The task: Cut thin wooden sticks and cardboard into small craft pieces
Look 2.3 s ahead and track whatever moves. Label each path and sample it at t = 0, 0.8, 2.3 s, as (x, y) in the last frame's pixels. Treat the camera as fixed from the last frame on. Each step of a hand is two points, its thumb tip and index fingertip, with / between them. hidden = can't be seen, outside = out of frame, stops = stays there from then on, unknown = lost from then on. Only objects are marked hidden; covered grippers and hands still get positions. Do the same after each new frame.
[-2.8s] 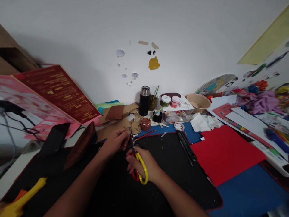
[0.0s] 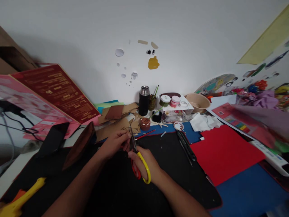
red and yellow scissors: (138, 157) (138, 159) (146, 149)
small cardboard piece: (128, 131) (127, 131) (136, 144)
left hand: (133, 134)/(128, 145) (133, 135)/(128, 146) (140, 145)/(133, 155)
right hand: (128, 151)/(130, 159) (129, 152)/(130, 160) (137, 141)/(137, 147)

